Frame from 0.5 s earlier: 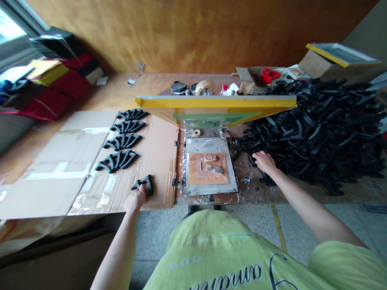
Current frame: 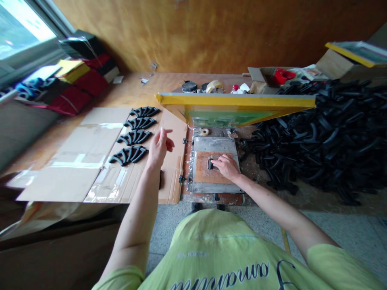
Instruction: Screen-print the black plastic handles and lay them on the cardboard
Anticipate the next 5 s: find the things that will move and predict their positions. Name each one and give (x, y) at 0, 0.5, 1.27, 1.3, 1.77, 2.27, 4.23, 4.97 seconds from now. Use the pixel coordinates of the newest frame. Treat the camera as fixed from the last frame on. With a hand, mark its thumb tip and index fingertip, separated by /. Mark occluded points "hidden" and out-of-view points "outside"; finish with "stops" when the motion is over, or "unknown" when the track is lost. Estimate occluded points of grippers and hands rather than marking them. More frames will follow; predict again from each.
hinged screen-printing frame: (227, 112) (218, 162) (215, 162) (215, 162) (216, 162) (227, 122) (220, 159) (215, 162)
small ink squeegee: hidden (212, 134) (217, 167) (219, 162) (211, 152) hidden (216, 132) (216, 166)
black plastic handle: (213, 164) hidden hidden hidden hidden (144, 183) stops
left hand: (162, 129)/(172, 133) (183, 161)/(188, 161) (192, 173)/(190, 167) (192, 172)/(190, 167) (191, 172)/(188, 164) (168, 119)/(182, 121) (177, 153)/(186, 155) (192, 172)/(190, 166)
right hand: (215, 165)/(211, 163) (244, 148)/(239, 148) (221, 167)/(219, 170) (220, 167)/(219, 169) (216, 158)/(212, 153) (225, 158)/(229, 159) unknown

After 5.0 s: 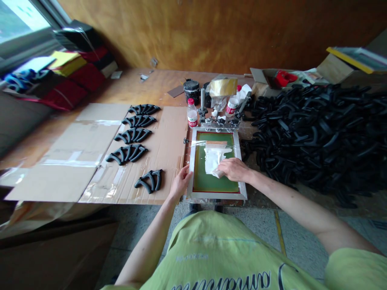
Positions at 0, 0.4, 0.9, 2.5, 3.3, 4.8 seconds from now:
hinged screen-printing frame: (216, 163) (216, 163) (229, 139) (229, 111) (216, 162) (229, 134)
small ink squeegee: (220, 168) (219, 164) (221, 120) stops
left hand: (193, 173)/(191, 166) (193, 171)/(189, 165) (172, 129)/(186, 131) (163, 148)/(168, 151) (192, 172)/(188, 165) (175, 125)/(187, 129)
right hand: (222, 170)/(220, 173) (217, 168)/(212, 165) (239, 145)/(240, 148) (227, 168)/(218, 163) (227, 145)/(228, 132) (241, 143)/(243, 144)

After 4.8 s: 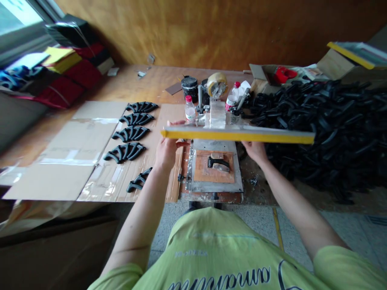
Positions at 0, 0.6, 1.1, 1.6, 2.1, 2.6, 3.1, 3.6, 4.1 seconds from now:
hinged screen-printing frame: (227, 131) (233, 108) (233, 108) (233, 108) (233, 108) (233, 108) (233, 108) (233, 108) (222, 161)
black plastic handle: (158, 176) (158, 176) (158, 176) (158, 176) (159, 173) (135, 172) (130, 172) stops
black plastic handle: (152, 178) (152, 178) (152, 178) (152, 178) (153, 175) (128, 172) (124, 170) (125, 173) (125, 173)
black plastic handle: (144, 181) (144, 181) (144, 181) (144, 181) (143, 178) (119, 171) (117, 168) (119, 172) (119, 172)
black plastic handle: (137, 186) (137, 186) (137, 186) (137, 186) (135, 183) (109, 171) (107, 169) (112, 174) (112, 174)
black plastic handle: (219, 163) (197, 175) (164, 184) (132, 192) (129, 191) (100, 176) (97, 173) (104, 176) (104, 176)
black plastic handle: hidden hidden (264, 160) (243, 154) (217, 161) (215, 161) (213, 160) (213, 162) hidden
left hand: (172, 122)/(184, 126) (202, 173)/(205, 177) unknown
right hand: (240, 141)/(242, 141) (212, 175)/(211, 176) (266, 157)/(265, 158) (241, 155)/(242, 151) (212, 169)/(213, 160) (216, 165)/(215, 160) (213, 164)/(213, 159) (211, 161)/(207, 157) (243, 143)/(241, 136)

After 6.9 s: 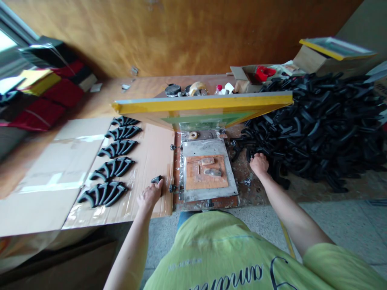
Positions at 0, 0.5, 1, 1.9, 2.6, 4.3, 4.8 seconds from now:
hinged screen-printing frame: (203, 114) (203, 114) (205, 166) (205, 166) (207, 141) (209, 120) (205, 166)
small ink squeegee: (201, 141) (201, 141) (201, 141) (200, 167) (197, 123) hidden (200, 149)
black plastic handle: (157, 180) (155, 188) stops
black plastic handle: (251, 155) (208, 168) hidden hidden (150, 189) stops
left hand: (163, 180)/(158, 189) (143, 131)/(154, 134) (168, 166)/(175, 165) (181, 178)/(178, 171) (147, 137)/(166, 138) (135, 126)/(160, 127) (181, 179)/(177, 171)
right hand: (252, 159)/(254, 157) (215, 167)/(208, 165) (233, 151)/(229, 151) (209, 170)/(205, 171) (228, 142)/(229, 145) (211, 169)/(205, 167) (206, 150)/(205, 141)

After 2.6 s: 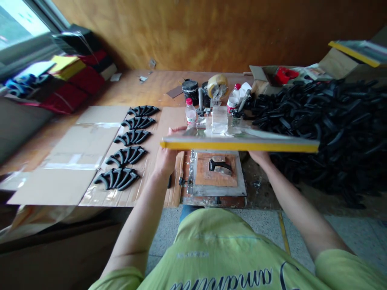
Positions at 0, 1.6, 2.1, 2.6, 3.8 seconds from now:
hinged screen-printing frame: (229, 139) (234, 117) (217, 164) (216, 163) (235, 113)
small ink squeegee: (220, 119) hidden (216, 146) (219, 168) hidden
left hand: (171, 128)/(186, 131) (163, 116)/(182, 119) (193, 173)/(188, 165) (192, 173)/(189, 167) (177, 125)/(187, 125)
right hand: (243, 142)/(243, 146) (222, 167)/(216, 165) (220, 147)/(220, 138) (220, 170)/(220, 173) (223, 165)/(226, 165)

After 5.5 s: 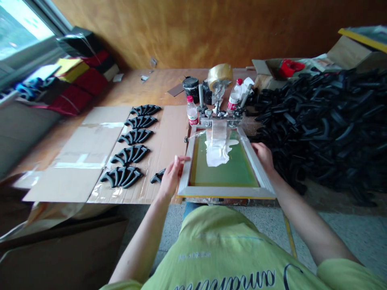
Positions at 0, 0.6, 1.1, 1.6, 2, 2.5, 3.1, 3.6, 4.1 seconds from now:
hinged screen-printing frame: (222, 160) (218, 160) (218, 161) (231, 130) (230, 108) (230, 108) (230, 108) (234, 106) (224, 159)
small ink squeegee: (219, 131) (219, 170) (219, 162) (222, 111) stops
black plastic handle: hidden hidden hidden (223, 162) (213, 160) (152, 190) hidden hidden (155, 185)
black plastic handle: hidden hidden hidden hidden hidden (276, 155) (229, 158) (217, 162) hidden
left hand: (179, 157)/(189, 157) (194, 171)/(192, 166) (193, 171)/(190, 166) (174, 122)/(185, 124) (212, 164)/(215, 170) (160, 184)/(161, 190) (173, 142)/(177, 149) (168, 102)/(179, 118) (183, 156)/(189, 157)
right hand: (246, 146)/(242, 144) (224, 170)/(221, 173) (218, 165)/(214, 162) (243, 138)/(244, 140) (217, 165)/(219, 165) (272, 159)/(270, 159) (240, 160)/(228, 154) (224, 166)/(217, 156) (245, 149)/(237, 146)

